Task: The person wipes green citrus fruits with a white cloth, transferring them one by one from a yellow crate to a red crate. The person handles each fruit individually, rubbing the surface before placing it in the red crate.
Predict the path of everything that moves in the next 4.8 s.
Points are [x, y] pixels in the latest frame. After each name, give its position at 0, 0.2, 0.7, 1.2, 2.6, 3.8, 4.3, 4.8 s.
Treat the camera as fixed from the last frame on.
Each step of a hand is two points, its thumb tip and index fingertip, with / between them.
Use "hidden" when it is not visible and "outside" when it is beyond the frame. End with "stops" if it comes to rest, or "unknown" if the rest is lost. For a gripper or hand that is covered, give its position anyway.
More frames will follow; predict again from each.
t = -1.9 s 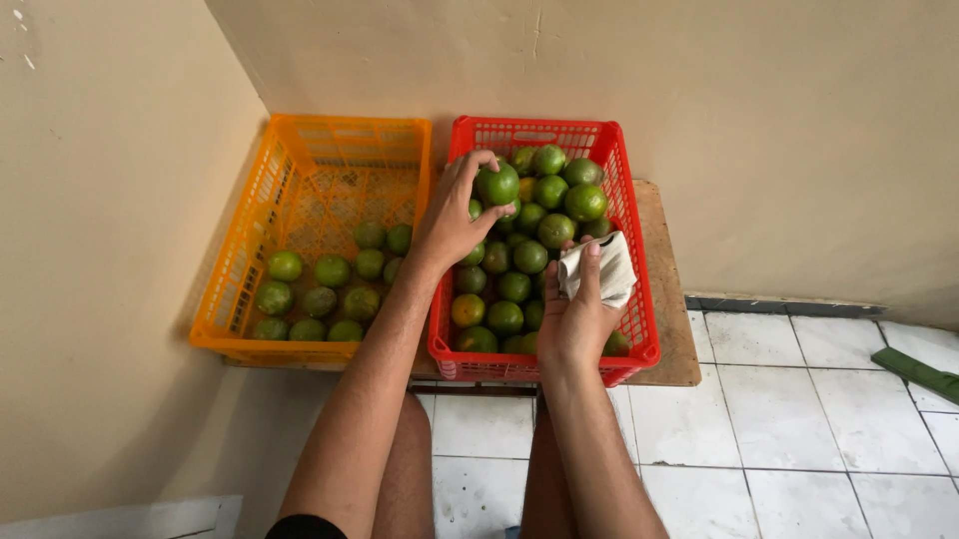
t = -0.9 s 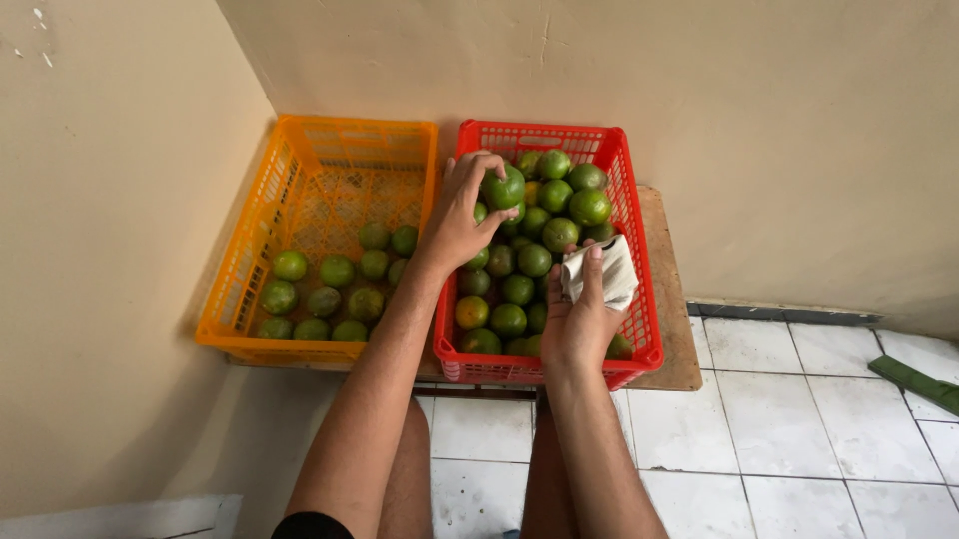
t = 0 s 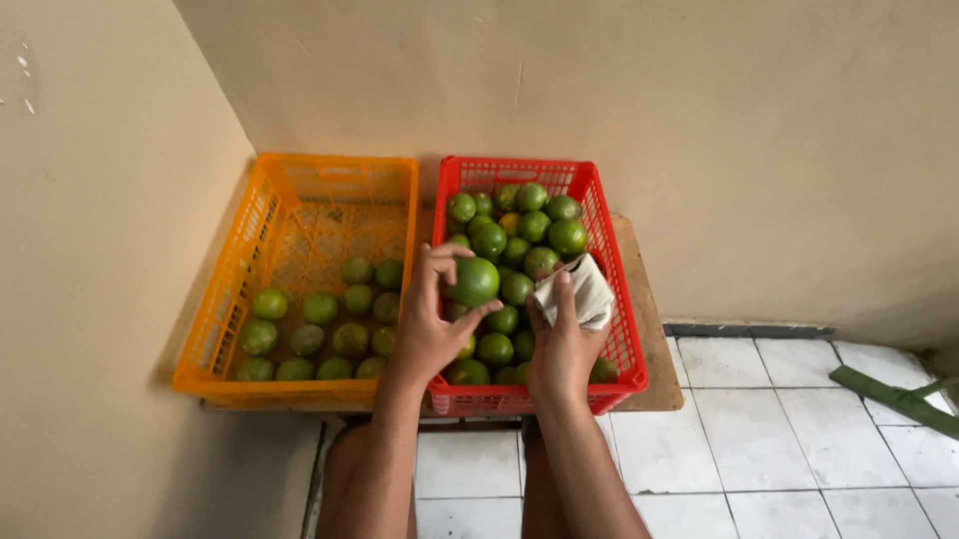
green citrus fruit: [472, 281] [481, 287] [472, 286] [450, 299] [469, 294] [474, 294] [480, 307] [502, 298]
white cloth: [578, 293] [546, 272] [498, 266] [463, 278] [498, 296] [513, 286] [517, 305] [519, 265]
left hand: [501, 304]/[452, 289] [498, 311]/[467, 292] [481, 319]/[475, 270] [449, 320]/[453, 284] [477, 326]/[464, 270] [488, 325]/[454, 279] [494, 341]/[473, 286] [511, 341]/[494, 274]
right hand: [564, 270]/[573, 265] [544, 271]/[583, 239] [479, 281]/[527, 219] [438, 291]/[452, 244] [483, 312]/[481, 281] [513, 305]/[506, 265] [497, 327]/[491, 302] [543, 281]/[533, 242]

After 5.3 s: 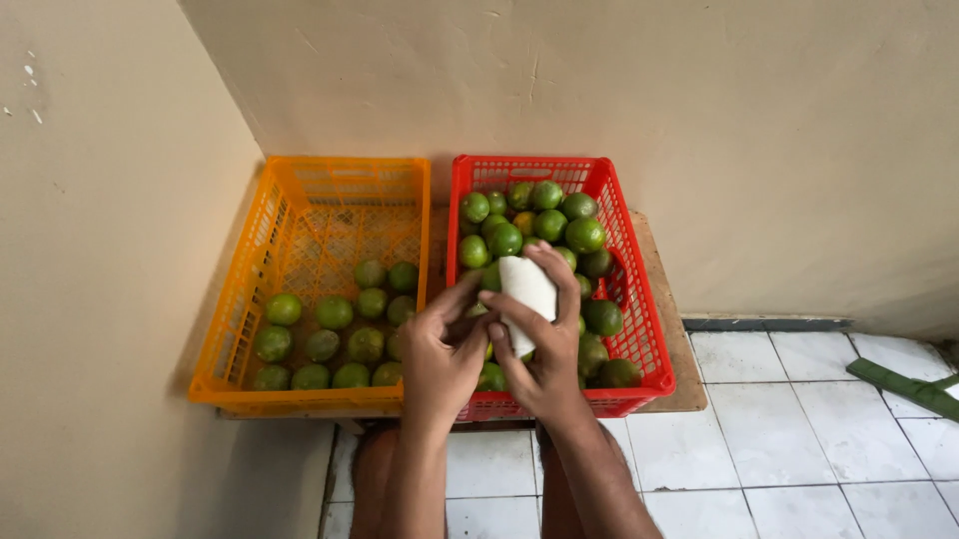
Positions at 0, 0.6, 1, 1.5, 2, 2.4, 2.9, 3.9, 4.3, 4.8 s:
green citrus fruit: [494, 284] [488, 306] [502, 302] [528, 341] [519, 287] [495, 287] [517, 305] [500, 306] [504, 312] [510, 325]
white cloth: [526, 296] [529, 287] [537, 287] [557, 317] [559, 280] [535, 281] [553, 284] [538, 308] [536, 294] [539, 306]
left hand: [505, 311]/[491, 268] [492, 340]/[482, 286] [500, 334]/[490, 281] [516, 357]/[526, 309] [520, 321]/[496, 273] [515, 317]/[483, 257] [530, 335]/[507, 270] [527, 334]/[490, 275] [527, 334]/[504, 278] [516, 340]/[507, 290]
right hand: [494, 318]/[483, 291] [544, 304]/[512, 278] [546, 305]/[524, 272] [545, 336]/[520, 315] [548, 321]/[555, 273] [532, 318]/[520, 276] [557, 326]/[546, 274] [531, 345]/[508, 289] [540, 317]/[511, 281] [535, 329]/[500, 309]

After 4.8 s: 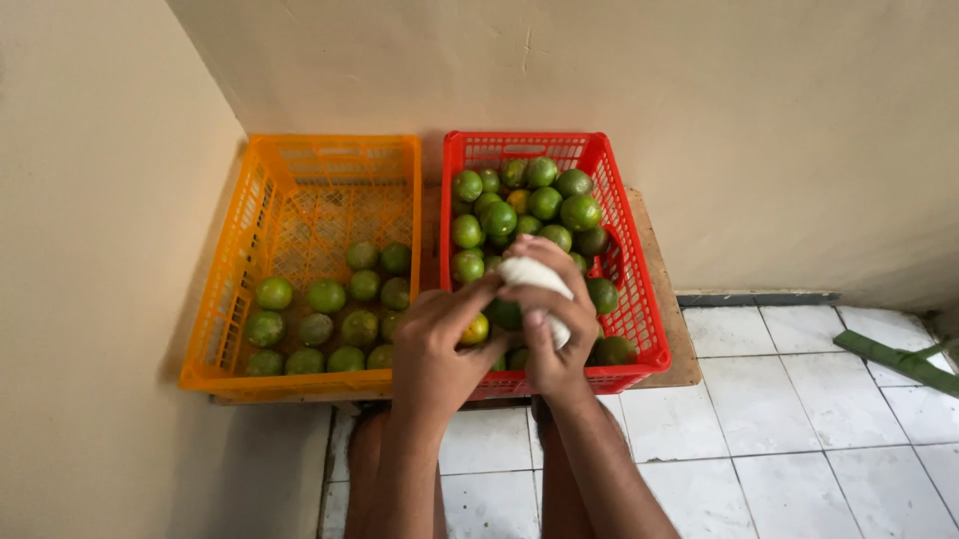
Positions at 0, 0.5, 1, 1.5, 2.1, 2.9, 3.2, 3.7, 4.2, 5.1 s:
green citrus fruit: [506, 308] [512, 295] [517, 306] [520, 310] [518, 292] [522, 299] [475, 269] [507, 289] [507, 291] [481, 268]
white cloth: [536, 289] [544, 274] [551, 285] [547, 275] [552, 273] [526, 256] [518, 276] [521, 248] [518, 251] [525, 275]
left hand: [512, 324]/[504, 273] [539, 326]/[505, 264] [510, 323]/[528, 271] [517, 337]/[528, 290] [533, 329]/[488, 270] [535, 327]/[514, 276] [488, 295]/[458, 260] [519, 319]/[499, 268] [516, 322]/[497, 272] [490, 294]/[472, 256]
right hand: [533, 313]/[497, 293] [537, 287]/[518, 255] [544, 297]/[522, 275] [560, 296]/[543, 245] [547, 360]/[551, 245] [570, 274]/[523, 241] [502, 296]/[478, 273] [550, 276]/[519, 242] [558, 268]/[524, 232] [496, 281]/[491, 269]

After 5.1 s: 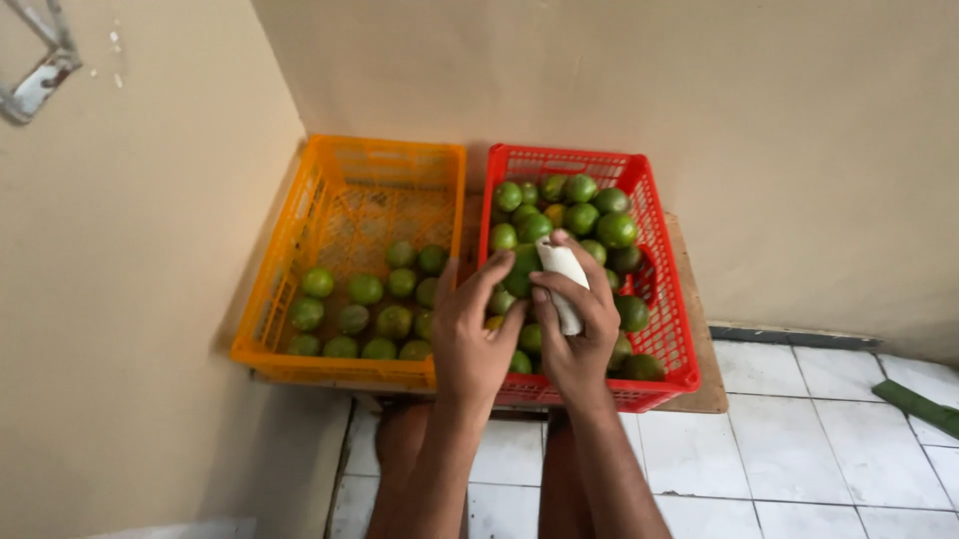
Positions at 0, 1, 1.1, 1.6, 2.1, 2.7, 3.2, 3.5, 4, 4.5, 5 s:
green citrus fruit: [521, 271] [573, 319] [562, 315] [579, 330] [523, 288] [538, 304] [537, 299] [535, 287] [546, 287] [543, 302] [541, 279]
white cloth: [563, 280] [601, 296] [596, 297] [581, 279] [560, 284] [575, 292] [569, 295] [572, 294] [578, 270] [575, 291] [577, 274]
left hand: [527, 297]/[514, 258] [561, 344]/[571, 297] [553, 341]/[557, 293] [569, 353]/[587, 323] [517, 311]/[515, 264] [535, 331]/[538, 285] [540, 318]/[539, 272] [546, 316]/[528, 264] [549, 321]/[531, 270] [552, 330]/[538, 279] [554, 306]/[527, 255]
right hand: [536, 284]/[531, 272] [594, 316]/[602, 250] [592, 310]/[582, 255] [621, 306]/[589, 252] [543, 301]/[536, 261] [560, 292]/[560, 246] [562, 296]/[553, 260] [560, 307]/[551, 272] [585, 286]/[574, 234] [567, 298]/[560, 257] [573, 303]/[567, 250]

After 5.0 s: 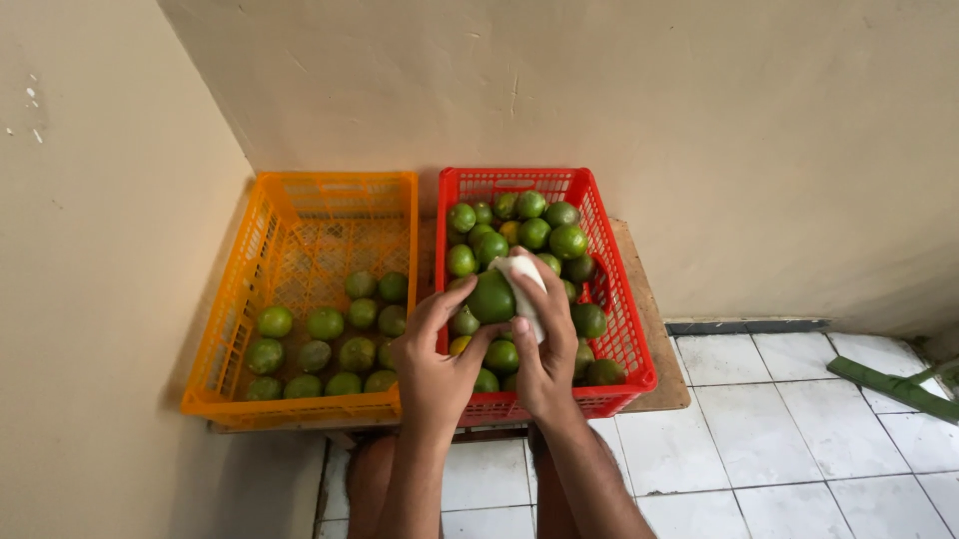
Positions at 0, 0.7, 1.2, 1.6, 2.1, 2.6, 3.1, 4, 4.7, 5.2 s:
green citrus fruit: [490, 296] [490, 303] [492, 296] [510, 324] [486, 310] [498, 325] [512, 301] [487, 293] [536, 311] [514, 313]
white cloth: [523, 289] [517, 291] [526, 286] [535, 301] [518, 297] [521, 308] [534, 278] [522, 297] [542, 283] [543, 308]
left hand: [507, 321]/[475, 275] [506, 331]/[475, 282] [514, 325]/[480, 283] [517, 352]/[507, 295] [489, 337]/[479, 284] [503, 354]/[488, 295] [522, 335]/[491, 279] [498, 324]/[465, 280] [545, 338]/[528, 287] [514, 339]/[518, 291]
right hand: [522, 317]/[511, 267] [515, 326]/[500, 270] [525, 331]/[518, 276] [536, 326]/[512, 290] [515, 315]/[521, 263] [525, 315]/[502, 275] [549, 301]/[541, 253] [499, 328]/[492, 283] [581, 297]/[555, 256] [543, 314]/[537, 269]

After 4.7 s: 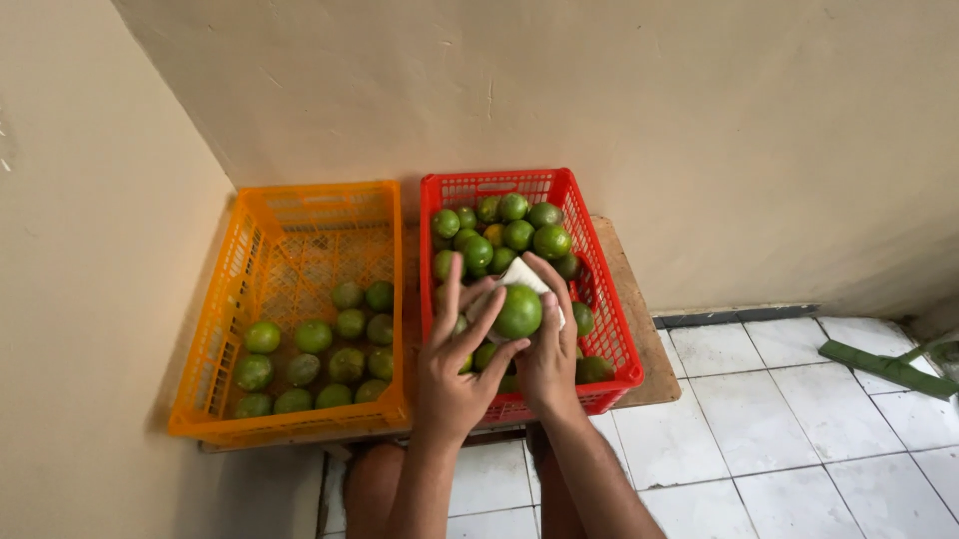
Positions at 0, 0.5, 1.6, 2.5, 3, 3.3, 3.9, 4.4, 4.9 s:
green citrus fruit: [515, 311] [494, 314] [317, 285] [311, 300] stops
white cloth: [523, 283] [524, 308] [485, 318] stops
left hand: [529, 338]/[506, 288] [499, 340]/[499, 292] [324, 298]/[314, 265] [326, 302]/[295, 293] [317, 301]/[303, 282] [319, 300]/[303, 283] [325, 293]/[310, 273] [351, 315]/[351, 302] [354, 312]/[348, 308]
right hand: [561, 296]/[535, 256] [524, 314]/[516, 270] [493, 304]/[468, 282] stops

